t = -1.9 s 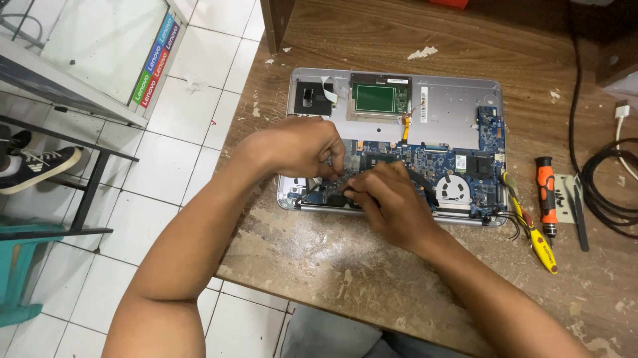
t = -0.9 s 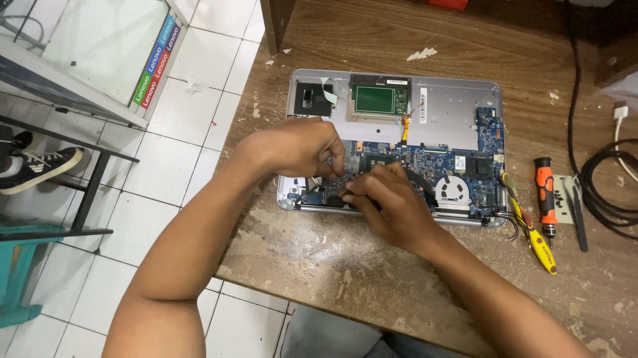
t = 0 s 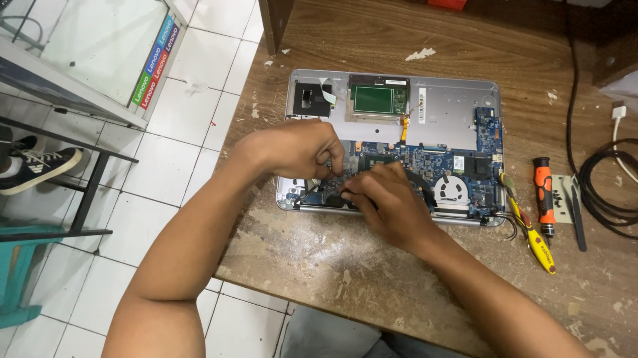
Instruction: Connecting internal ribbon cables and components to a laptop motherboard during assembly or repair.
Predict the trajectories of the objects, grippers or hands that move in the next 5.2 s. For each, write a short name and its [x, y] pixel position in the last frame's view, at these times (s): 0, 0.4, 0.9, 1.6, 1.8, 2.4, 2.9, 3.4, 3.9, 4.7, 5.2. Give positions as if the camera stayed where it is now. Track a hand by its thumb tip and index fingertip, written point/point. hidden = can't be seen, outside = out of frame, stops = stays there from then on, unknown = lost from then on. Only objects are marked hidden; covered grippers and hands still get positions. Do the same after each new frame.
right hand: [349, 195]/[350, 194] [347, 197]/[350, 194] [350, 192]/[352, 191] [355, 184]/[361, 184] [360, 180]/[367, 181] [350, 192]/[353, 193] [347, 197]/[348, 197] [338, 193]/[340, 196] [339, 194]/[343, 196] [345, 186]/[347, 185] [351, 174]/[353, 172]

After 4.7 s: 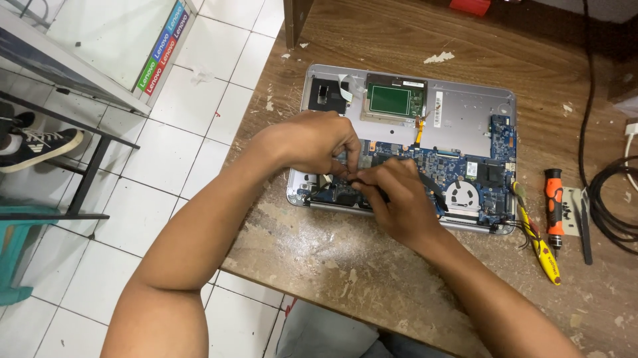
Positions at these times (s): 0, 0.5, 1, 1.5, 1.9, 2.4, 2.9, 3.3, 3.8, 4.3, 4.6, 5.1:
left hand: [340, 176]/[350, 177] [333, 176]/[338, 173] [332, 172]/[338, 171] [334, 172]/[339, 172] [335, 186]/[340, 186] [335, 191]/[339, 186] [334, 191]/[340, 187] [334, 187]/[339, 186] [335, 184]/[341, 185] [334, 183]/[337, 180] [335, 178]/[338, 174] [335, 177]/[337, 176]
right hand: [359, 184]/[361, 184] [366, 173]/[369, 171] [360, 179]/[363, 176] [357, 186]/[361, 181] [356, 196]/[358, 187] [354, 204]/[357, 195] [354, 205]/[358, 199] [363, 189]/[367, 189] [359, 191]/[362, 191] [369, 182]/[374, 182] [360, 188]/[363, 188] [361, 190]/[362, 190]

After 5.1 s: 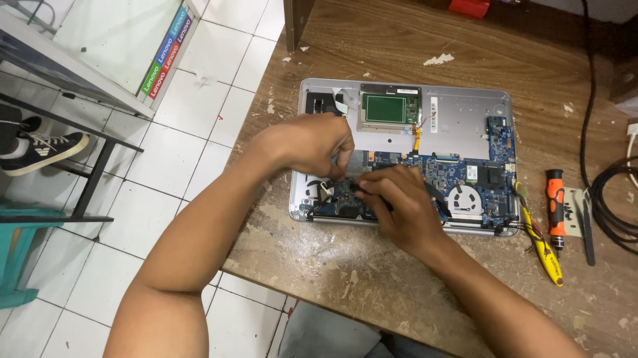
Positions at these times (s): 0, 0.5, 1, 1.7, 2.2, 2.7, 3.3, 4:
left hand: [336, 178]/[337, 177] [334, 178]/[337, 177] [336, 178]/[339, 177] [338, 180]/[338, 171] [338, 174]/[329, 162] [347, 154]/[336, 155] [347, 156]/[336, 156] [341, 156]/[339, 152]
right hand: [361, 191]/[362, 191] [363, 189]/[360, 191] [362, 184]/[359, 186] [346, 183]/[351, 180] [345, 183]/[348, 179] [345, 187]/[346, 184] [345, 182]/[347, 181] [358, 172]/[360, 167]

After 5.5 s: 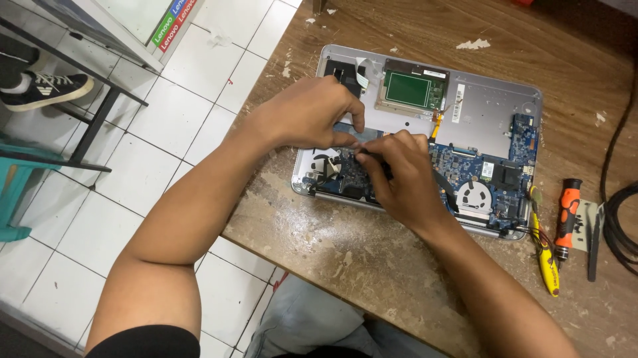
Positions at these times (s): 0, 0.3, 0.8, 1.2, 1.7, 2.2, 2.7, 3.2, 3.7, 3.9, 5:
right hand: [361, 155]/[363, 151] [364, 155]/[365, 154] [356, 162]/[356, 160] [356, 161]/[359, 160] [356, 165]/[359, 161] [355, 162]/[355, 162] [358, 161]/[356, 164] [357, 161]/[357, 164] [355, 161]/[359, 158] [358, 164]/[360, 160] [364, 154]/[365, 152]

